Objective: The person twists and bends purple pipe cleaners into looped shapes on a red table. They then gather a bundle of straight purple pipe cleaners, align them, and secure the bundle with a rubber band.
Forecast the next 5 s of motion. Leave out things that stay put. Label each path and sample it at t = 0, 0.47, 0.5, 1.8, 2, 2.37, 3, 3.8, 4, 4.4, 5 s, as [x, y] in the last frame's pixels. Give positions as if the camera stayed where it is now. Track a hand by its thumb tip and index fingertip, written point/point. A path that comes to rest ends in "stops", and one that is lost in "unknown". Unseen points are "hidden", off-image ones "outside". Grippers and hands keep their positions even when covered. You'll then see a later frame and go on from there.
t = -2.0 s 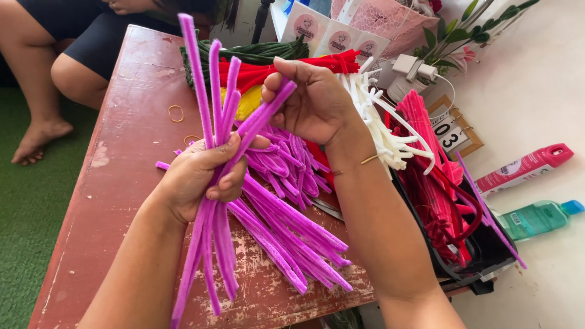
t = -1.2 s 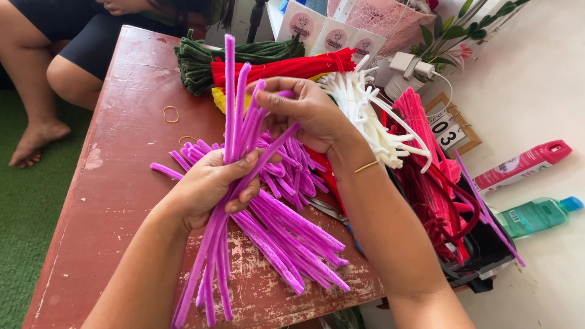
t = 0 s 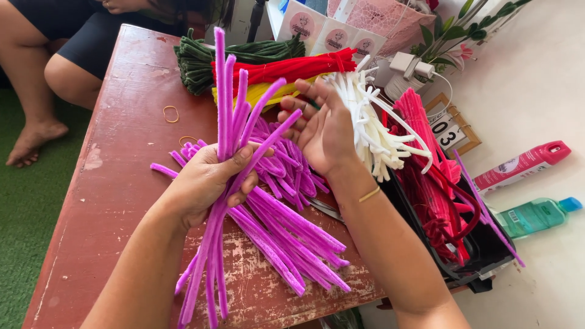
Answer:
bundle of purple pipe cleaners: [224, 178] [228, 184] [228, 184] [239, 185] [239, 184] [237, 185] [242, 191] [239, 195] [239, 195] [247, 173] [241, 218]
pile of straight purple pipe cleaners: [267, 224] [267, 224] [267, 224] [267, 224] [267, 224] [267, 224] [267, 224] [267, 224] [267, 224] [267, 224] [270, 236]
left hand: [250, 147]/[265, 149] [260, 157]/[275, 165] [260, 158]/[276, 166] [255, 150]/[274, 160] [253, 143]/[264, 151] [256, 146]/[258, 160] [256, 166]/[263, 180] [258, 163]/[268, 196] [257, 161]/[262, 200] [262, 200]/[248, 187] [239, 249]/[257, 215]
right hand: [316, 83]/[293, 88] [285, 103]/[277, 98] [285, 103]/[277, 99] [274, 105]/[275, 112] [270, 118]/[271, 123] [276, 104]/[272, 109] [272, 101]/[272, 104] [285, 98]/[285, 90] [288, 96]/[288, 89] [333, 137]/[331, 115] [363, 253]/[351, 241]

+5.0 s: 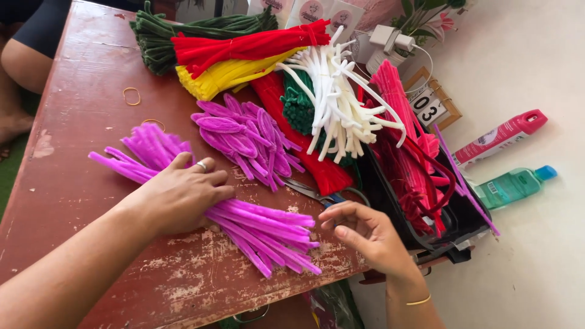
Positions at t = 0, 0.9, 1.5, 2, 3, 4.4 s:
bundle of purple pipe cleaners: [215, 201] [128, 98] [132, 103] [116, 109] [34, 119] [196, 130]
pile of straight purple pipe cleaners: [233, 215] hidden hidden hidden hidden [207, 223]
left hand: [214, 233]/[232, 198] [193, 126]/[177, 108] [172, 108]/[161, 116] [154, 117]/[145, 111] [11, 74]/[44, 80] [237, 158]/[221, 150]
right hand: [335, 228]/[324, 217] [213, 166]/[218, 135] [211, 142]/[209, 138] [215, 152]/[213, 148] [218, 148]/[219, 151] [225, 133]/[223, 134]

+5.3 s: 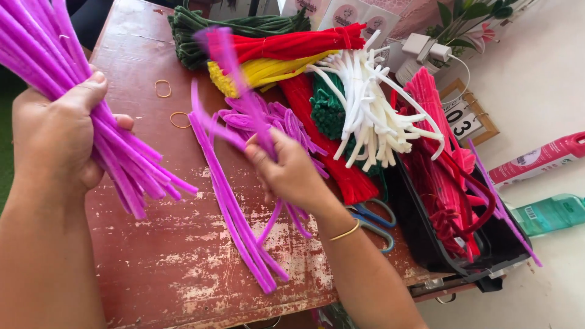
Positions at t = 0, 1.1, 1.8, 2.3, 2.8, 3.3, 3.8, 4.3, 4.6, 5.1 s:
bundle of purple pipe cleaners: [78, 91] [218, 131] [116, 94] [144, 105] [228, 140] [231, 141] [210, 129] [175, 111] [206, 123] [228, 141]
left hand: [105, 78]/[101, 80] [258, 151]/[250, 146] [157, 99]/[154, 106] [173, 106]/[177, 106] [253, 162]/[255, 159] [257, 161]/[261, 157] [240, 145]/[243, 145] [202, 114]/[216, 122] [226, 131]/[232, 137] [253, 142]/[261, 133]
right hand: [249, 156]/[247, 159] [252, 129]/[255, 140] [296, 113]/[290, 116] [237, 179]/[240, 179] [262, 135]/[253, 138] [261, 138]/[259, 135] [276, 126]/[260, 132] [250, 170]/[253, 175] [253, 145]/[249, 135] [266, 133]/[259, 127]

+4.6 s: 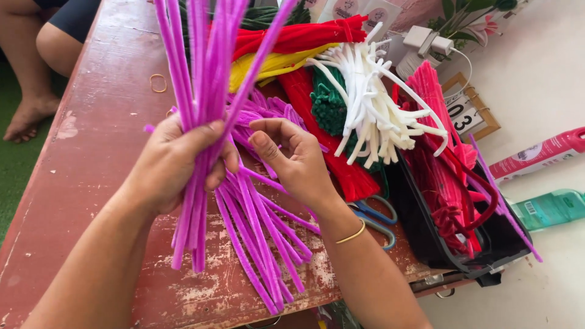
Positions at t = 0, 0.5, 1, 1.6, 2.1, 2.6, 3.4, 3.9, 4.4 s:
bundle of purple pipe cleaners: [203, 119] [226, 138] [235, 143] [177, 101] [223, 138] [235, 154] [218, 140] [86, 150] [98, 140]
left hand: [223, 127]/[230, 134] [252, 138]/[260, 129] [257, 153]/[263, 148] [194, 101]/[213, 93] [249, 143]/[263, 146] [266, 162]/[281, 156] [242, 161]/[236, 174] [72, 79]/[108, 72] [110, 74]/[126, 77]
right hand: [252, 142]/[247, 131] [265, 129]/[258, 123] [263, 131]/[260, 130] [249, 171]/[254, 172] [284, 131]/[280, 129] [298, 120]/[294, 115] [307, 121]/[292, 102] [317, 136]/[315, 120] [548, 186]/[553, 178]

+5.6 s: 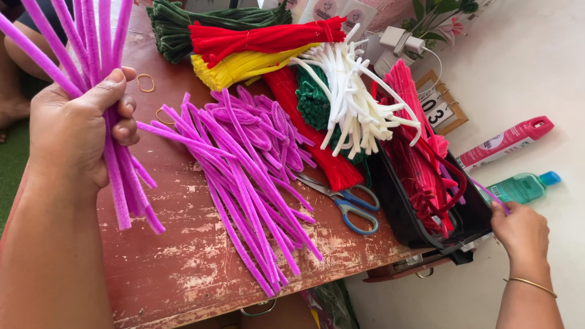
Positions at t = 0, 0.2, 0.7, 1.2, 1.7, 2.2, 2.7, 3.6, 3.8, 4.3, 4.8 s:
bundle of purple pipe cleaners: [105, 101] [108, 101] [154, 101] [167, 107] [181, 110] [195, 112] [168, 100] [89, 91] [84, 90] [72, 84] [56, 91]
single purple pipe cleaner: [480, 186] [512, 179] [328, 96] [323, 30] [380, 21] [361, 20] [261, 62] [130, 118] [130, 117] [119, 115] [105, 115]
bundle of red and pink pipe cleaners: [418, 151] [418, 151] [418, 151] [418, 151] [418, 151] [418, 151] [418, 151] [414, 154] [466, 141] [449, 154] [423, 163]
left hand: [124, 74]/[132, 77] [127, 71]/[136, 75] [182, 100]/[185, 108] [202, 100]/[206, 107] [208, 113]/[213, 131] [219, 123]/[215, 151] [198, 93]/[202, 111] [89, 52]/[123, 70] [83, 53]/[114, 71] [68, 47]/[100, 68] [52, 48]/[84, 67]
right hand: [496, 202]/[501, 211] [514, 194]/[512, 203] [335, 137]/[319, 148] [227, 67]/[234, 74] [235, 64]/[239, 68] [197, 61]/[204, 32] [220, 81]/[191, 72] [395, 168]/[416, 136] [451, 147]/[460, 132] [432, 156]/[446, 139] [480, 129]/[480, 121]

